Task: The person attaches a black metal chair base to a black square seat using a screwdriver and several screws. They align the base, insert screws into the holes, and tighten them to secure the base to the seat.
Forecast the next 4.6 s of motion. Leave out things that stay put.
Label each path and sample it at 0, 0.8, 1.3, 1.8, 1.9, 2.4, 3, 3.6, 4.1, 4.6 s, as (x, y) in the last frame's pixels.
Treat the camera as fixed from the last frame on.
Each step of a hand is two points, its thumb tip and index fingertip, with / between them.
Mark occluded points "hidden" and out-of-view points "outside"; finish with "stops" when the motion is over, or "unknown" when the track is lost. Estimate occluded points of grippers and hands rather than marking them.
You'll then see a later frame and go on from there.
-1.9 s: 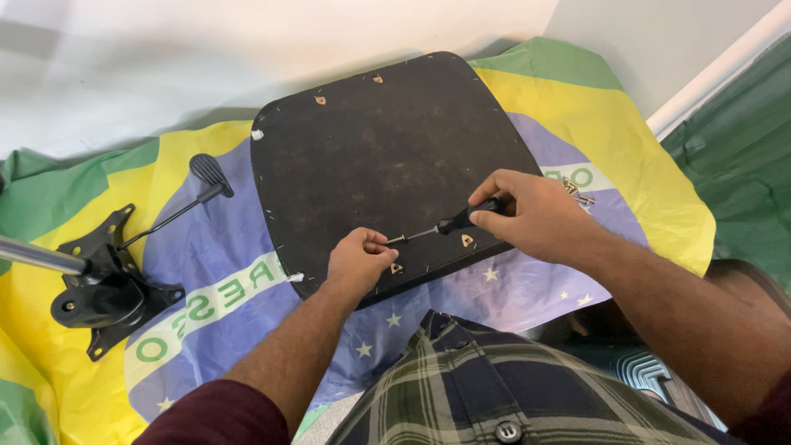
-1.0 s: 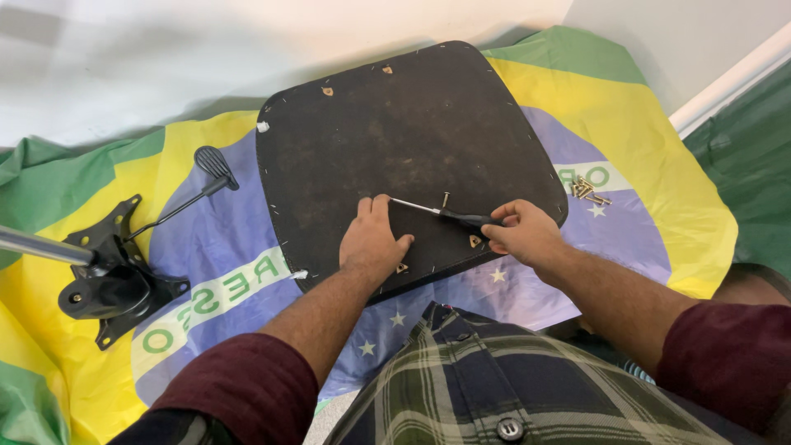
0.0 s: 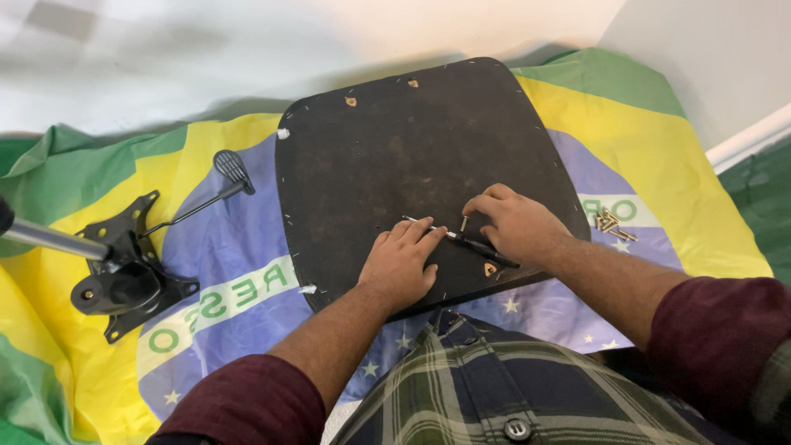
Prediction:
black square seat: (426, 185) (426, 185) (426, 185) (426, 185) (426, 185) (426, 185) (427, 177) (418, 177) (406, 161) (400, 165)
black-handled screwdriver: (462, 240) (462, 240) (462, 240) (470, 232) (465, 232) (477, 234) (523, 229) (513, 220) (499, 178) (443, 220)
brass screw: (465, 221) (613, 193) (621, 214) hidden hidden hidden hidden hidden hidden hidden
left hand: (435, 268)/(441, 227) (438, 269)/(447, 225) (441, 268)/(444, 217) (393, 286)/(386, 253) (382, 286)/(374, 254) (337, 297)/(322, 276) (335, 266)/(338, 279) (334, 261)/(332, 275) (368, 269)/(364, 288) (369, 287)/(355, 287)
right hand: (485, 235)/(470, 215) (616, 196)/(619, 197) (622, 227)/(631, 227) (474, 275)/(480, 242) (470, 280)/(473, 243) (502, 253)/(508, 234) (517, 243)/(517, 252) (509, 235)/(515, 236) (500, 196)/(507, 207) (457, 233)/(464, 207)

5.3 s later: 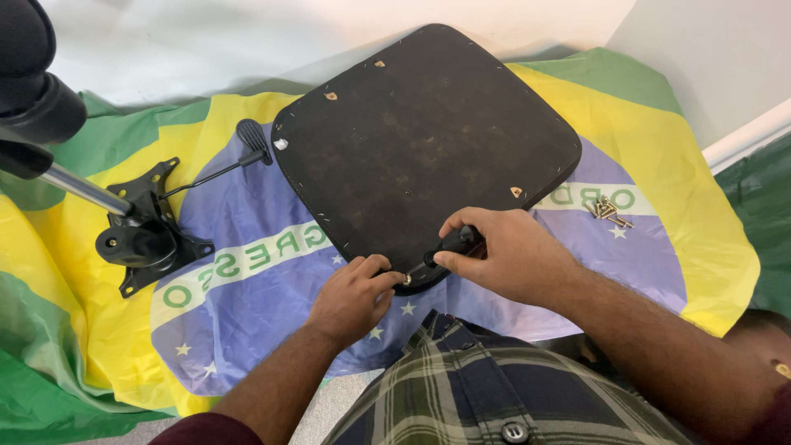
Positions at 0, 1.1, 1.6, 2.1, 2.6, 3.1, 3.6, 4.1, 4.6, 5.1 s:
black-handled screwdriver: (445, 250) (443, 255) (428, 262) (421, 259) (427, 238) (433, 232) (429, 229) (427, 251) stops
brass screw: (405, 279) (408, 279) (410, 278) (405, 281) (409, 272) (419, 266) hidden hidden hidden (421, 271)
left hand: (389, 296)/(398, 281) (392, 292)/(399, 280) (391, 294)/(401, 280) (432, 240)/(398, 240) (437, 243)/(411, 233) (442, 233)/(432, 200) (436, 232)/(428, 208) (429, 234)/(434, 212) (434, 234)/(418, 224) (447, 225)/(434, 209)
right hand: (439, 261)/(450, 237) (436, 269)/(445, 241) (426, 291)/(415, 264) (416, 286)/(411, 252) (415, 267)/(422, 240) (430, 249)/(424, 223) (416, 262)/(419, 221) (418, 269)/(407, 232) (419, 261)/(408, 225) (423, 258)/(412, 219)

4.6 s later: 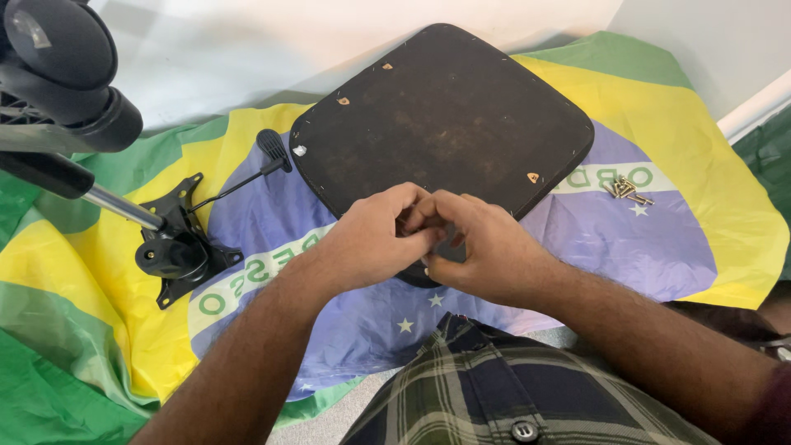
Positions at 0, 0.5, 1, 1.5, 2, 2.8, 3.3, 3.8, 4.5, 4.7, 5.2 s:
left hand: (439, 234)/(424, 225) (451, 225)/(438, 209) (448, 206)/(436, 193) (447, 209)/(432, 196) (445, 220)/(436, 199) (439, 207)/(421, 204) (437, 208)/(417, 203) (435, 215)/(424, 199) (442, 206)/(422, 204) (441, 206)/(436, 187) (439, 212)/(436, 198)
right hand: (425, 261)/(413, 227) (429, 258)/(417, 220) (432, 236)/(426, 203) (430, 239)/(424, 204) (432, 244)/(423, 210) (435, 231)/(431, 207) (433, 236)/(431, 210) (426, 242)/(416, 210) (434, 234)/(438, 202) (430, 238)/(420, 207) (434, 239)/(425, 206)

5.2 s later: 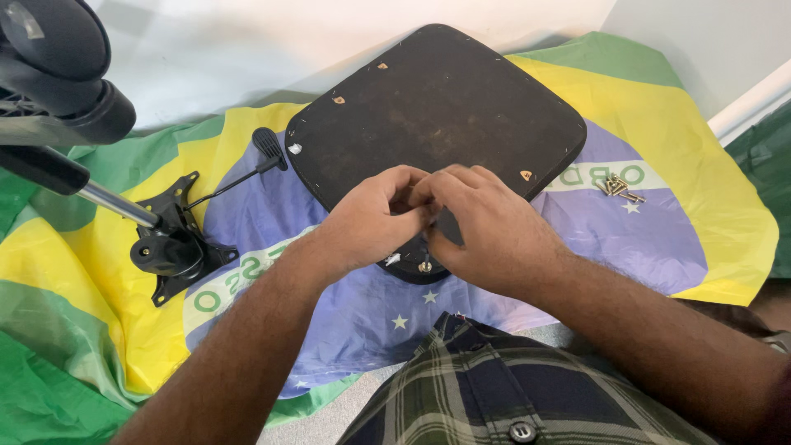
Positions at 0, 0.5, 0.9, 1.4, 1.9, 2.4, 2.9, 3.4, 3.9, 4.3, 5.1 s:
left hand: (439, 207)/(436, 194) (437, 214)/(435, 190) (440, 212)/(440, 194) (437, 218)/(426, 213) (437, 221)/(413, 216) (441, 217)/(433, 191) (438, 216)/(438, 201) (435, 228)/(434, 208) (437, 226)/(421, 216) (438, 224)/(433, 207) (437, 216)/(430, 191)

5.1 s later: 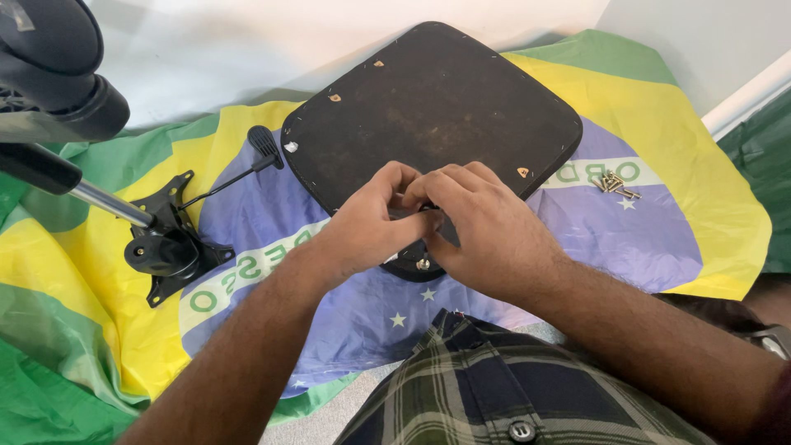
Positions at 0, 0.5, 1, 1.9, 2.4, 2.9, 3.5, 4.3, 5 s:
left hand: (435, 217)/(428, 192) (435, 210)/(431, 189) (435, 212)/(436, 198) (441, 216)/(431, 196) (442, 216)/(446, 204) (445, 212)/(437, 205) stops
right hand: (432, 237)/(417, 206) (431, 236)/(423, 207) (436, 235)/(422, 209) (438, 235)/(430, 218) (437, 237)/(427, 214) (440, 235)/(432, 208) (439, 242)/(431, 216) (441, 239)/(427, 212) (439, 231)/(434, 195)

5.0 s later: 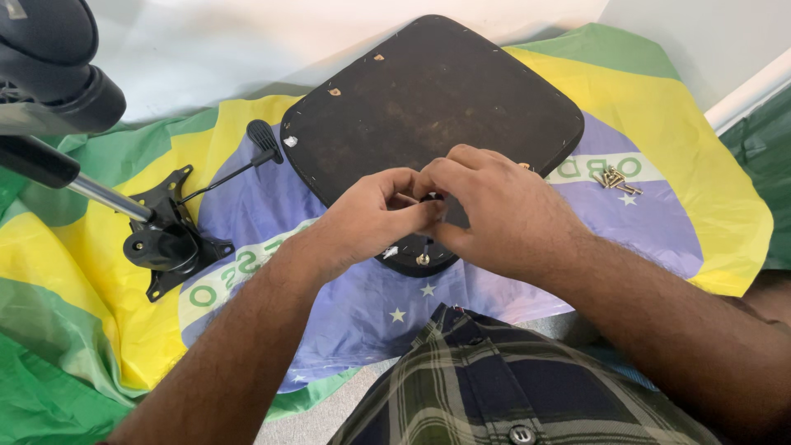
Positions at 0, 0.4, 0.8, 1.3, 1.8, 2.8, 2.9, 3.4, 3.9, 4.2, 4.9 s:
left hand: (436, 212)/(435, 204) (436, 209)/(435, 199) (447, 210)/(446, 206) (438, 206)/(432, 202) (436, 208)/(444, 200) (435, 211)/(445, 202) (440, 216)/(435, 212) (441, 218)/(437, 204) (444, 214)/(436, 197) (445, 217)/(450, 185) (444, 219)/(436, 202)

